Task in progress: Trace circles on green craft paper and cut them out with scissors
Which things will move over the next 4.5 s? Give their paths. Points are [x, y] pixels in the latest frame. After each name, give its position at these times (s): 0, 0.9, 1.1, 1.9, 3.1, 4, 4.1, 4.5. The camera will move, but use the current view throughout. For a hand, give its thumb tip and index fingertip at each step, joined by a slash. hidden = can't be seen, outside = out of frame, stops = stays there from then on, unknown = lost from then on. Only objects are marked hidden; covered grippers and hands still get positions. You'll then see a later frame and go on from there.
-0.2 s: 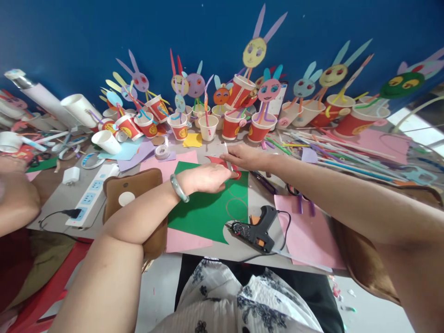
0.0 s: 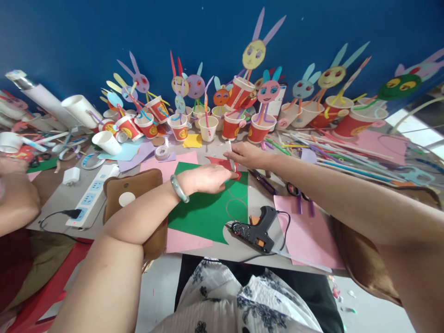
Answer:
white marker pen: [232, 155] [312, 134] [308, 143] [286, 149] [289, 151] [284, 153] [269, 167] [265, 167]
small red circle template: [236, 176] [238, 176] [238, 177] [224, 157] hidden hidden hidden hidden
green craft paper sheet: [209, 205] [209, 205] [209, 205] [209, 205] [209, 205] [199, 187] [200, 191] [202, 191]
yellow paper scrap: hidden [287, 164] [287, 164] [287, 164] [287, 164] [264, 174] [256, 186] [258, 184]
left hand: [222, 184]/[236, 178] [229, 181]/[238, 181] [234, 180]/[237, 181] [228, 163]/[229, 159] [227, 164]/[221, 166] [202, 148]/[196, 146] [204, 149]/[198, 147] [232, 165]/[226, 165]
right hand: [224, 154]/[233, 160] [303, 133]/[298, 131] [301, 146]/[296, 140] [287, 162]/[285, 149] [285, 162]/[287, 148] [270, 166]/[276, 157] [262, 179]/[263, 170] [263, 179]/[259, 171]

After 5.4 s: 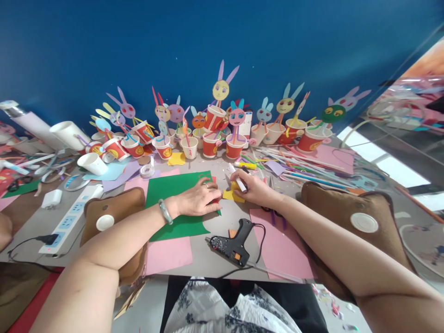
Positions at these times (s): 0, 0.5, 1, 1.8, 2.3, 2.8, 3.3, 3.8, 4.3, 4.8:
small red circle template: [217, 199] hidden hidden [218, 205] [217, 197] [224, 191] [222, 196] [224, 200] stops
left hand: [222, 206]/[218, 204] [220, 208]/[215, 206] [219, 210]/[212, 206] [223, 212]/[217, 209] [223, 203]/[218, 200] [227, 194]/[229, 192] [225, 198]/[227, 195] [228, 203]/[230, 201] [224, 206]/[230, 199] [229, 204]/[228, 202]
right hand: [236, 190]/[232, 181] [243, 189]/[234, 180] [234, 196]/[230, 185] [244, 197]/[229, 189] [242, 195]/[229, 185] [239, 190]/[234, 182] stops

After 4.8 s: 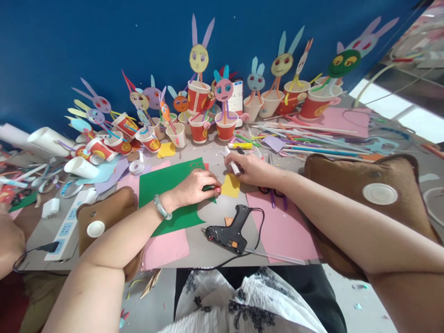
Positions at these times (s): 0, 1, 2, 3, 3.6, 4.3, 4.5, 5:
white marker pen: [233, 164] [233, 162] [224, 174] [222, 174] [222, 175] [222, 175] [222, 175] [245, 169]
yellow paper scrap: [230, 186] [231, 185] [222, 191] [217, 193] [216, 194] [216, 194] [216, 194] [215, 187]
left hand: [222, 192]/[222, 189] [222, 189]/[224, 185] [200, 186]/[213, 185] [196, 186]/[208, 190] [199, 190]/[214, 193] [200, 190]/[212, 192] [199, 190]/[212, 192] [198, 190]/[218, 190]
right hand: [237, 173]/[226, 166] [237, 172]/[226, 165] [216, 189]/[218, 181] [213, 187]/[219, 180] [212, 188]/[219, 179] [213, 188]/[218, 179] [213, 188]/[218, 179] [235, 169]/[224, 161]

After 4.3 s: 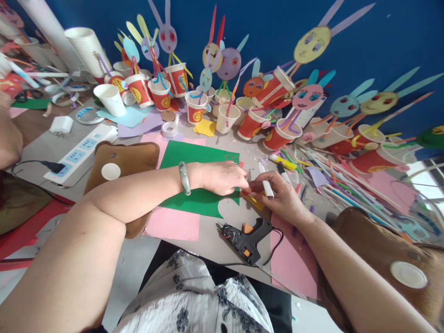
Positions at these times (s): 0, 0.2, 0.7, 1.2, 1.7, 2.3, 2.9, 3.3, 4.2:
white marker pen: [266, 183] [266, 183] [315, 193] [265, 224] [252, 217] [249, 214] [257, 218] [265, 214] [277, 197]
right hand: [250, 190]/[256, 184] [249, 190]/[256, 184] [297, 187]/[291, 173] [251, 220]/[251, 218] [245, 215]/[242, 211] [247, 207]/[243, 210] [252, 209]/[251, 217] [253, 207]/[252, 212] [264, 195]/[263, 198]

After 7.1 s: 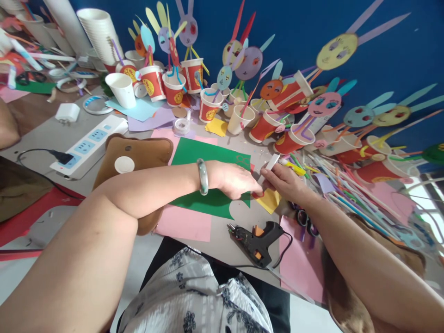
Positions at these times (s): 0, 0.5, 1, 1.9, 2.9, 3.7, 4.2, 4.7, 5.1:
white marker pen: [269, 166] [276, 171] [307, 179] [314, 184] [297, 184] [321, 181] [322, 180] [294, 187] [300, 181]
small red circle template: [257, 194] [258, 194] [257, 194] [286, 186] [277, 188] [293, 180] [294, 179] [277, 189] [280, 185]
left hand: [237, 191]/[254, 200] [236, 191]/[257, 199] [237, 194]/[261, 198] [244, 181]/[254, 182] [247, 186]/[257, 192] stops
right hand: [258, 169]/[269, 181] [266, 172]/[272, 184] [290, 178]/[288, 180] [288, 185]/[305, 178] [280, 188]/[285, 181] [294, 184]/[307, 174] [294, 184]/[309, 174] [279, 193]/[282, 186] [282, 186]/[289, 178]

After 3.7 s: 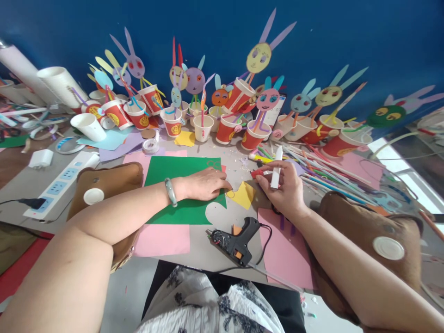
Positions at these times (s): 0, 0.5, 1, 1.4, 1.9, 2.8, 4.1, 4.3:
white marker pen: [277, 168] [278, 168] [258, 180] [263, 173] [258, 177] [255, 179] [264, 173] [265, 174]
small red circle template: [255, 173] [256, 172] [245, 185] [248, 180] [246, 183] [243, 185] [247, 183] [248, 184]
right hand: [257, 177]/[265, 165] [257, 177]/[266, 165] [248, 188]/[247, 181] [250, 181]/[254, 172] [247, 187]/[249, 174] [250, 188]/[247, 176] [251, 182]/[257, 171] [251, 182]/[256, 171]

